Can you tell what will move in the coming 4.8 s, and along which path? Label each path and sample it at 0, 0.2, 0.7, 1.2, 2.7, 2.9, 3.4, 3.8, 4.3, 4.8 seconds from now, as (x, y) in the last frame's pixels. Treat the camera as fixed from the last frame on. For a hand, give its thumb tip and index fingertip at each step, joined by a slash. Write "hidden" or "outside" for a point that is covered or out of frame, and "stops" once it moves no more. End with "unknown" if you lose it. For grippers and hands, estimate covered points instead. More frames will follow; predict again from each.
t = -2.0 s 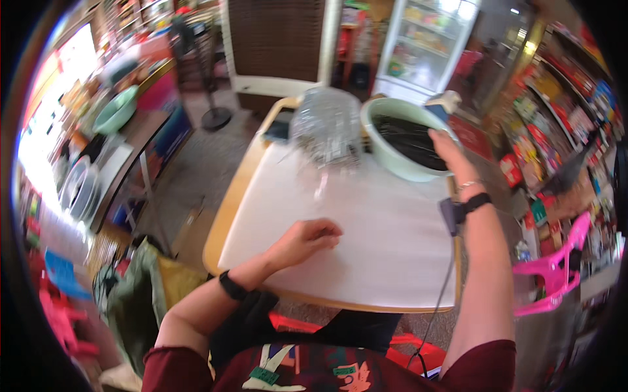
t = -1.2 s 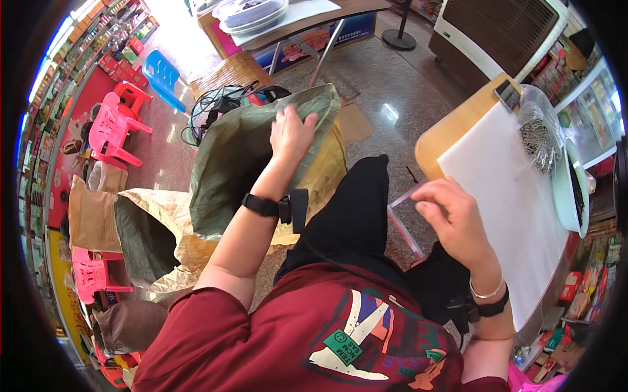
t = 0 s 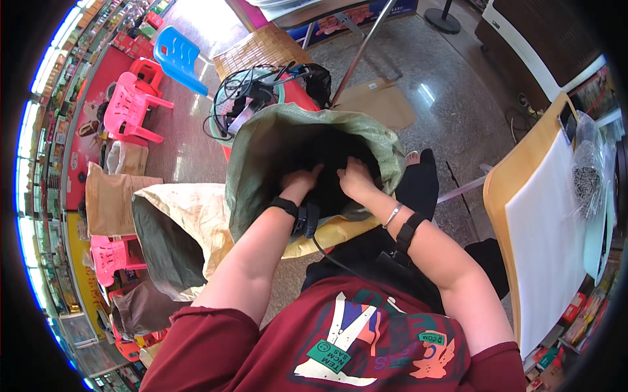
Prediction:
bundle of black umbrella ribs: hidden hidden hidden hidden (311, 132) (534, 92) (551, 209) (545, 218) (548, 226) (548, 225)
left hand: (322, 165)/(305, 174) (321, 164)/(302, 174) (325, 163)/(308, 178) (322, 163)/(331, 172) (330, 204)/(311, 132) (537, 156)/(543, 81) (566, 218)/(559, 213) (553, 217)/(546, 189) (558, 236)/(553, 175) (558, 236)/(557, 178)
right hand: (338, 171)/(349, 160) (333, 164)/(349, 159) (316, 167)/(336, 178) (322, 183)/(329, 179) (325, 215)/(347, 150) (521, 202)/(573, 143) (547, 225)/(549, 219) (546, 246)/(545, 248) (551, 279)/(546, 293) (563, 247)/(569, 236)

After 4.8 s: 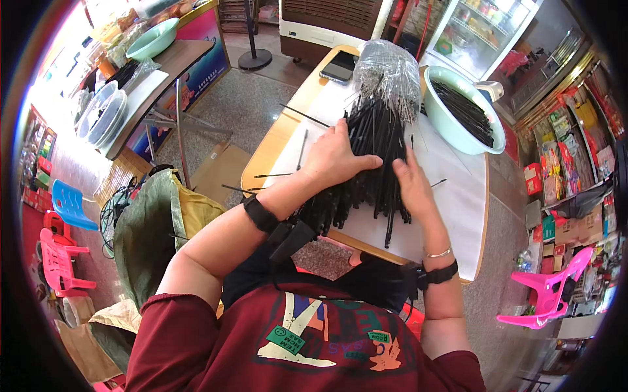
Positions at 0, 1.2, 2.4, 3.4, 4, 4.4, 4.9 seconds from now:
bundle of black umbrella ribs: (363, 162) (348, 164) (348, 164) (348, 164) (345, 157) (353, 160) (348, 161)
black hinged umbrella rib: hidden hidden hidden hidden hidden (408, 170) (425, 201)
left hand: (373, 162)/(336, 122) (299, 117)/(290, 111) (275, 149)/(273, 142) (293, 142)/(306, 138) (339, 154)/(314, 122) (338, 156)/(321, 116) (324, 139)/(314, 121)
right hand: (396, 163)/(407, 148) (384, 173)/(390, 159) (419, 197)/(421, 189) (409, 201)/(411, 193) (364, 174)/(389, 156) (400, 178)/(407, 169) (424, 200)/(425, 190)

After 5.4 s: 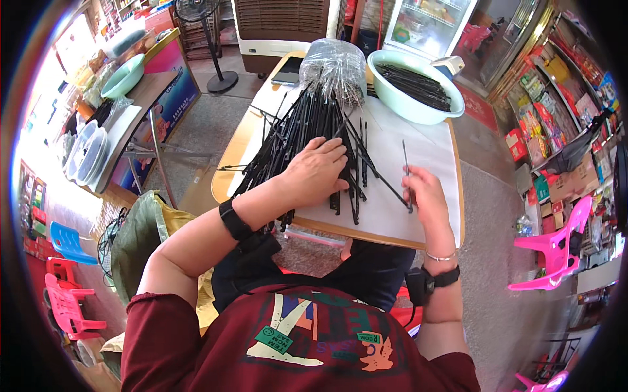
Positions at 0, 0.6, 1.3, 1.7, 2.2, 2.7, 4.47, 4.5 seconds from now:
black hinged umbrella rib: (408, 179) (377, 192) (245, 136) (269, 128) (254, 107) (354, 145) (382, 172) (386, 173)
left hand: (345, 184)/(347, 161) (383, 213)/(383, 216) (249, 147)/(253, 163) (267, 140)/(269, 152) (261, 121)/(266, 133) (348, 169)/(355, 173) (382, 187)/(385, 185) (381, 189)/(386, 187)
right hand: (403, 178)/(403, 168) (384, 199)/(379, 195) (322, 192)/(350, 157) (307, 182)/(338, 148) (363, 158)/(365, 153) (364, 99)/(365, 102) (439, 155)/(432, 153) (431, 157)/(425, 156)

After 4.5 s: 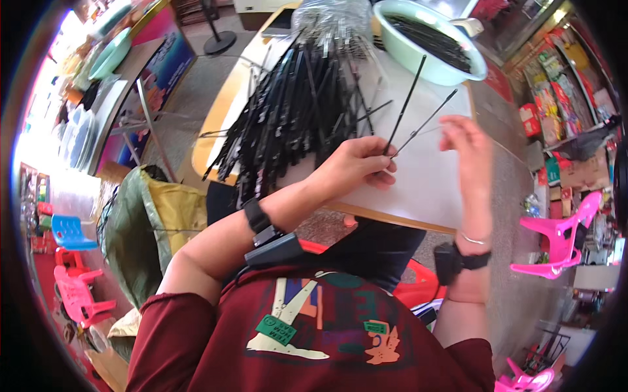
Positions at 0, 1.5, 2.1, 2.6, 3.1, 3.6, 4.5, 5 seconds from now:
black hinged umbrella rib: (391, 140) (396, 133) (401, 133) (401, 125) (381, 130) (391, 127) (441, 150) (441, 150)
thin silver wire: (437, 128) (419, 118) (424, 112) (425, 115) (429, 112) (419, 115) hidden hidden
left hand: (386, 160)/(391, 156) (390, 154)/(396, 139) (395, 152)/(398, 144) (396, 149)/(391, 146) (394, 145)/(393, 143) (394, 147)/(395, 137) (353, 163)/(356, 157) (353, 180)/(351, 167)
right hand: (447, 125)/(439, 123) (411, 129)/(406, 124) (410, 125)/(407, 123) (409, 130)/(404, 127) (414, 129)/(402, 123) (409, 128)/(404, 132) (349, 162)/(362, 149) (367, 155)/(372, 161)

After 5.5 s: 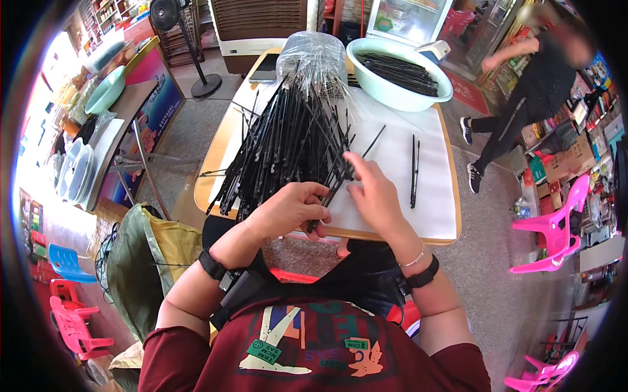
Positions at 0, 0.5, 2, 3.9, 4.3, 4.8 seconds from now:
black hinged umbrella rib: (331, 194) (273, 183) (310, 142) (371, 188) (371, 193) (353, 183)
thin silver wire: hidden hidden hidden (391, 193) (389, 196) (404, 169)
left hand: (329, 211)/(327, 194) (262, 208)/(273, 188) (307, 159)/(313, 146) (363, 209)/(372, 194) (363, 212)/(372, 197) (361, 194)/(357, 193)
right hand: (353, 182)/(353, 165) (363, 168)/(364, 160) (382, 140)/(388, 145) (394, 184)/(389, 183) (392, 184)/(386, 182) (385, 190)/(379, 176)

